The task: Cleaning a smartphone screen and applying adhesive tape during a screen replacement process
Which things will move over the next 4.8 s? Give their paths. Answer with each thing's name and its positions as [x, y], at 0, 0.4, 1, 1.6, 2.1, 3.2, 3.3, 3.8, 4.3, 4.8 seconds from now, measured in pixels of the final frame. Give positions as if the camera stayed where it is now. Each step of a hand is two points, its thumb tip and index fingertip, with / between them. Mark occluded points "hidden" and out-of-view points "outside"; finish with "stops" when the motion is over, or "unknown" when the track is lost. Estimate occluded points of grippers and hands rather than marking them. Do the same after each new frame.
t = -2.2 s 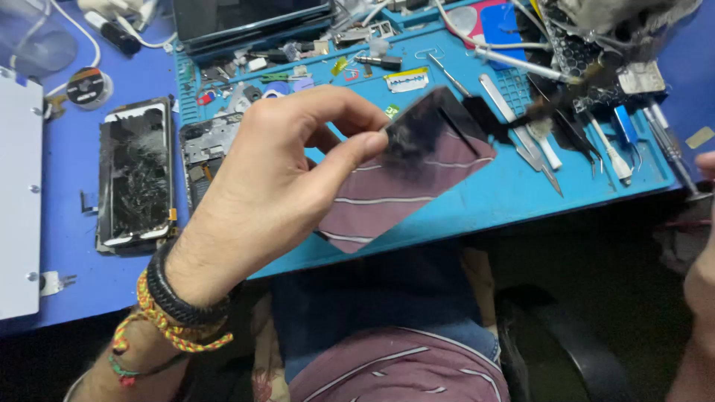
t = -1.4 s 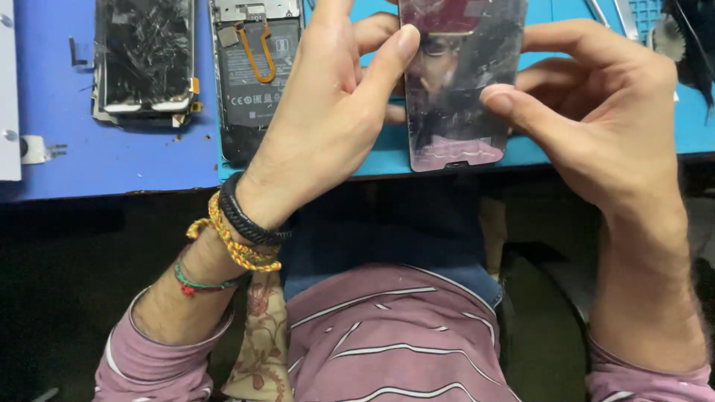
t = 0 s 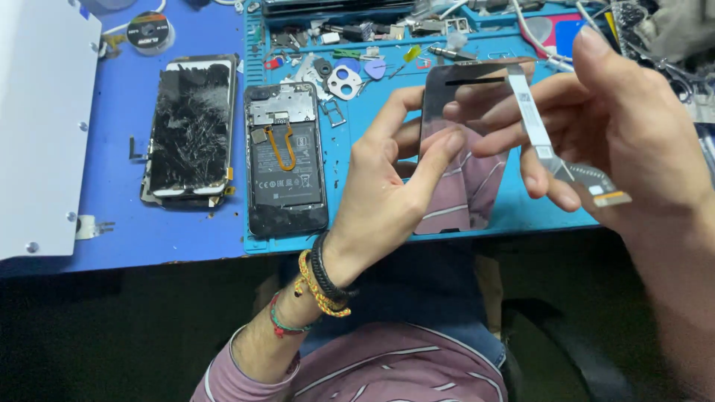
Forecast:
left hand: [460, 138]/[455, 102] [464, 141]/[453, 107] [461, 145]/[455, 110] [466, 147]/[459, 106] [501, 60]/[508, 92] [500, 61]/[500, 83] [500, 60]/[499, 83] [499, 63]/[501, 87] stops
right hand: [582, 36]/[486, 121] [524, 48]/[467, 111] [501, 97]/[479, 131] [489, 115]/[463, 157] [493, 123]/[470, 143] [488, 128]/[464, 154] [488, 129]/[466, 152] [488, 131]/[469, 160] [488, 132]/[468, 156] [482, 134]/[467, 171]

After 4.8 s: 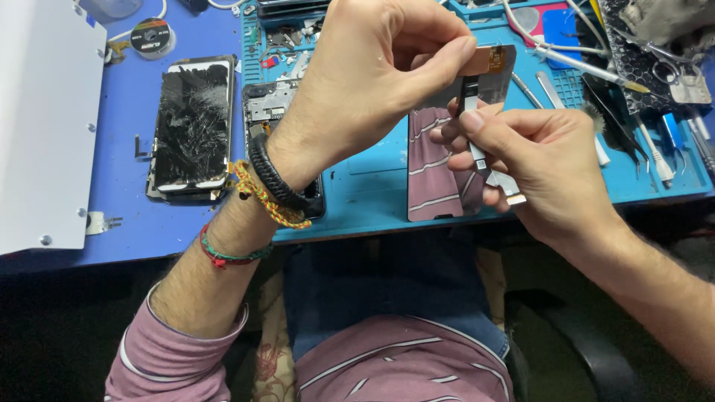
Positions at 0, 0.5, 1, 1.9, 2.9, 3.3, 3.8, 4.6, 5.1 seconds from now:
replacement phone screen with flex cable: [451, 138] [448, 138] [454, 136] [450, 128] [452, 134] [454, 132] [453, 143] [449, 144] [435, 148]
left hand: [470, 44]/[473, 66] [472, 58]/[466, 64] [493, 65]/[473, 75] [470, 47]/[451, 55] [465, 46]/[454, 65] [453, 56]/[448, 56] [454, 54]/[460, 66] [439, 41]/[449, 59] [438, 50]/[450, 49]
right hand: [463, 114]/[452, 151] [460, 123]/[452, 149] [514, 28]/[504, 38] [471, 44]/[474, 49] [473, 50]/[480, 68] [475, 45]/[475, 69] [465, 50]/[465, 73] [469, 53]/[477, 86] [441, 137]/[443, 81]

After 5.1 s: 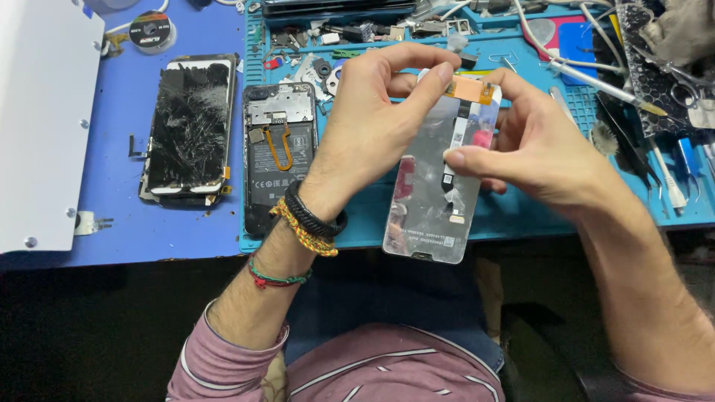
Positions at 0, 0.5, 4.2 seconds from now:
replacement phone screen with flex cable: [441, 170] [453, 195] [434, 192]
grey cleaning cloth: [686, 31] [686, 31] [413, 308]
left hand: [451, 70]/[462, 69] [480, 99]/[473, 59] [389, 329]/[391, 320]
right hand: [448, 159]/[453, 100] [528, 175]/[531, 156] [425, 294]/[426, 284]

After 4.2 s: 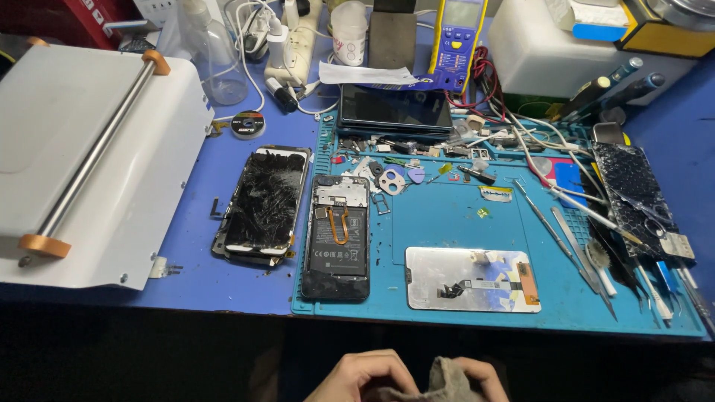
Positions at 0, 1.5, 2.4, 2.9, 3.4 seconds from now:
grey cleaning cloth: [441, 384] [397, 400] outside outside outside
clear plastic spray bottle: [214, 58] [214, 58] [214, 58] [203, 65] [273, 112]
left hand: outside/[414, 398] outside outside/[387, 399] [360, 396]/[360, 396] [319, 369]/[326, 371]
right hand: [439, 379]/[440, 369] outside [396, 172]/[401, 146] [183, 24]/[208, 17] [302, 68]/[311, 105]

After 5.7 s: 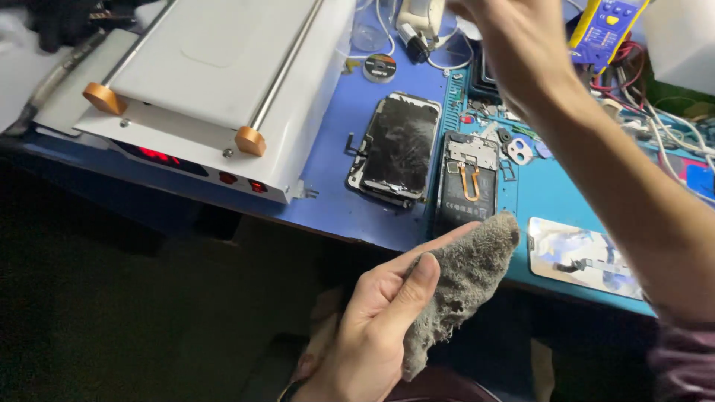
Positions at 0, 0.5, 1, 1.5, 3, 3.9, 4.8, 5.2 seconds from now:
replacement phone screen with flex cable: [581, 257] [581, 257] [581, 257] [581, 257] [580, 256] [581, 246] [584, 242] [589, 243]
grey cleaning cloth: [460, 285] [576, 356] [675, 392] outside outside [633, 257] [624, 240] [609, 236]
left hand: [436, 258]/[482, 225] [558, 340]/[567, 318] [637, 401]/[631, 387] [661, 286]/[658, 285] [637, 270]/[648, 267] [591, 241]/[640, 253] [631, 272]/[636, 261] [625, 270]/[629, 263]
right hand: [471, 4]/outside [556, 360]/[563, 350] outside/[694, 387] outside outside [665, 267]/[625, 247] [636, 249]/[612, 231] [619, 250]/[591, 230]

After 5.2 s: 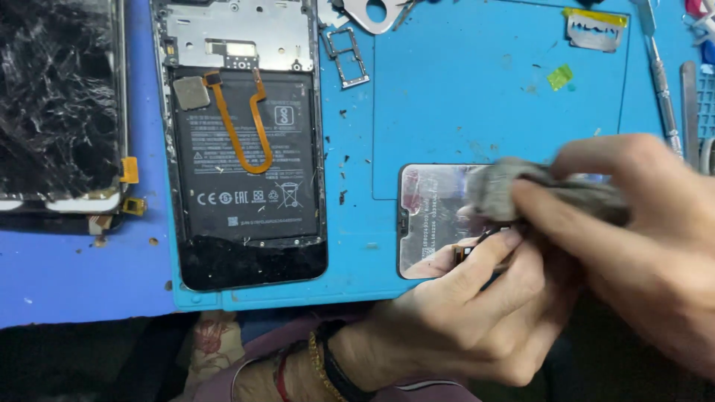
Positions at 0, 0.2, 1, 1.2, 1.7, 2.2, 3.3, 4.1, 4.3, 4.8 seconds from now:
replacement phone screen with flex cable: [503, 221] [498, 219] [475, 223] [470, 220] [475, 220] [478, 221] [492, 218] [488, 216] [495, 216] [500, 213]
grey cleaning cloth: [542, 195] [539, 196] [470, 190] [455, 182] [479, 177] [476, 182] [469, 220] [465, 247] [476, 246] [547, 274]
left hand: [555, 301]/[567, 255] [557, 299]/[569, 255] [550, 294]/[558, 268] [546, 298]/[553, 278] [544, 301]/[548, 285] [545, 303]/[545, 294] [554, 307]/[559, 289] [562, 313]/[549, 310] [554, 311]/[550, 312] outside/[433, 379]
right hand: [555, 224]/[513, 185] [561, 211]/[520, 187] [494, 218]/[449, 183] [478, 210]/[432, 179] [490, 206]/[450, 184] [499, 218]/[444, 191] [511, 215]/[452, 207] [507, 249]/[441, 235] [532, 253]/[457, 226] [578, 298]/[512, 264]

